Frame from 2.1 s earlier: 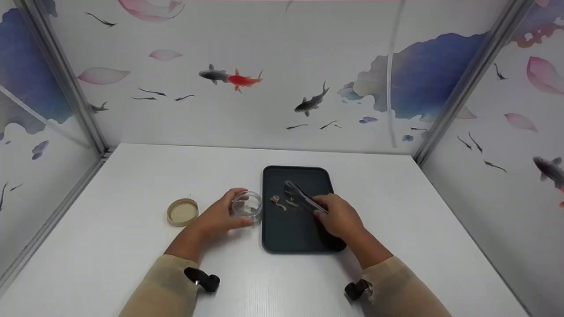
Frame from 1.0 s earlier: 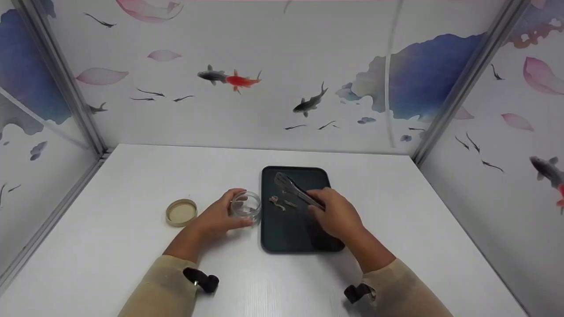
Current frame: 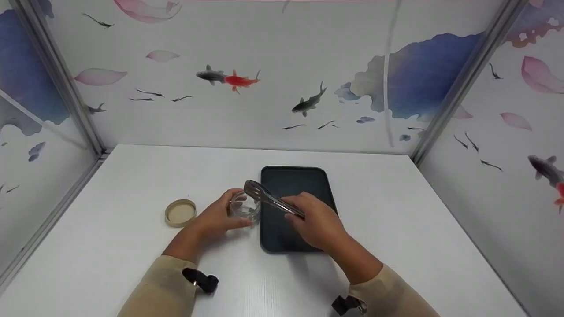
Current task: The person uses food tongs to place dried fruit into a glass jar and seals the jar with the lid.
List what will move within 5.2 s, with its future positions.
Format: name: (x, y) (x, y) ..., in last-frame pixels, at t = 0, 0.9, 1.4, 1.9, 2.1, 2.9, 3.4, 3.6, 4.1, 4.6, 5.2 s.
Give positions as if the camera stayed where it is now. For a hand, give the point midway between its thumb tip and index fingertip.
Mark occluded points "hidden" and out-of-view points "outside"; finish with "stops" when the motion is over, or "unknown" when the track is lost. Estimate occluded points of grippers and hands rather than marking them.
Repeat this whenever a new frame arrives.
metal food tongs: (276, 201) (267, 201) (267, 201) (277, 199) (284, 199) (307, 200) (315, 206) stops
right hand: (288, 209) (278, 208) (280, 208) (291, 206) (297, 206) (320, 208) (325, 213) stops

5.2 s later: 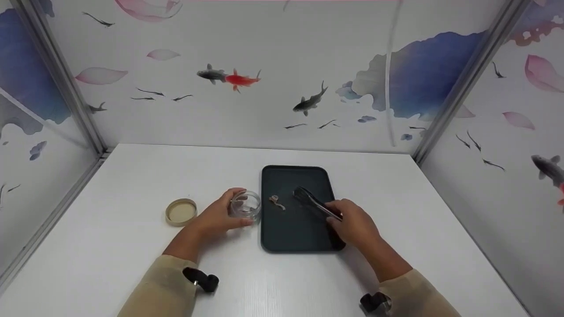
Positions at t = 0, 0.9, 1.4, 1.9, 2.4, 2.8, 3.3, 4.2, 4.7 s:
metal food tongs: (320, 205) (311, 197) (296, 199) (278, 203) (273, 205) (272, 204) (280, 200) (300, 203) (303, 210)
dried fruit piece: (298, 198) (283, 184) (266, 186) hidden hidden hidden hidden hidden hidden
right hand: (330, 212) (322, 205) (306, 207) (289, 211) (286, 212) (285, 212) (293, 208) (312, 211) (315, 216)

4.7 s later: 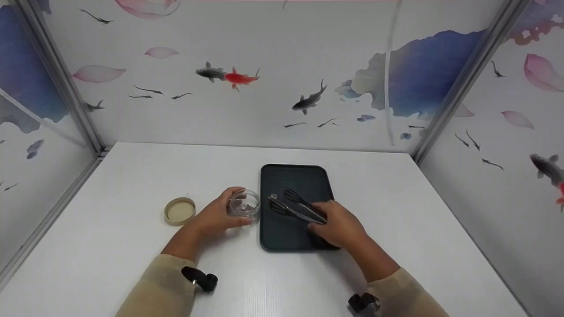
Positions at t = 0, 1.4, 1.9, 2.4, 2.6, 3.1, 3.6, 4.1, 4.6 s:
metal food tongs: (302, 209) (306, 204) (305, 196) (298, 194) (294, 195) (277, 201) (270, 203) (269, 201) (286, 191)
dried fruit piece: hidden (284, 196) (279, 186) (272, 184) (266, 185) hidden hidden hidden hidden
right hand: (314, 215) (318, 211) (318, 206) (311, 203) (306, 203) (289, 209) (282, 212) (283, 208) (298, 198)

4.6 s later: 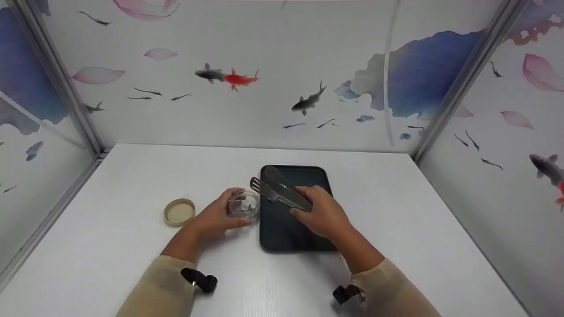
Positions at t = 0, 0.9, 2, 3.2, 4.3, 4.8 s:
metal food tongs: (285, 192) (292, 199) (294, 201) (287, 196) (270, 203) (274, 201)
dried fruit piece: hidden hidden (274, 197) (262, 187) hidden hidden
right hand: (298, 199) (303, 206) (306, 209) (299, 204) (283, 211) (287, 208)

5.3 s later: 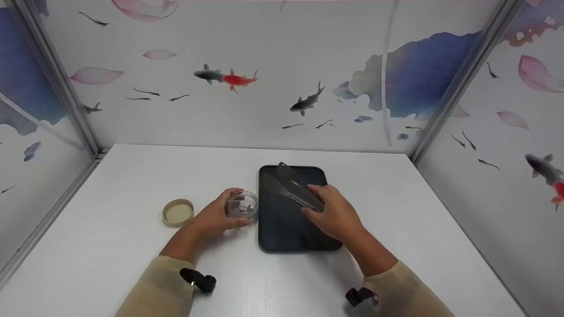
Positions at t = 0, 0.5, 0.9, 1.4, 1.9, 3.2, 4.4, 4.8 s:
metal food tongs: (298, 189) (326, 186) (348, 186) (368, 188) (374, 192) (383, 204) stops
right hand: (309, 198) (336, 195) (357, 194) (378, 197) (386, 200) (342, 188) (273, 198) (260, 202)

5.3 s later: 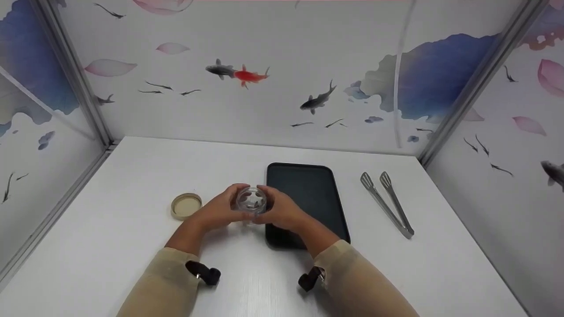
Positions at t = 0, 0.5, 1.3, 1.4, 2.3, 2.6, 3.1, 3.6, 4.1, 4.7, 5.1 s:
gold jar lid: (186, 206) (186, 206) (186, 206) (186, 206) (186, 206) (186, 206) (187, 206) (192, 205) (208, 202) (217, 195) (219, 189)
left hand: (257, 201) (257, 201) (244, 201) (240, 200) (198, 194) (195, 200) (194, 202) (198, 200) (214, 197) (224, 191) (227, 185)

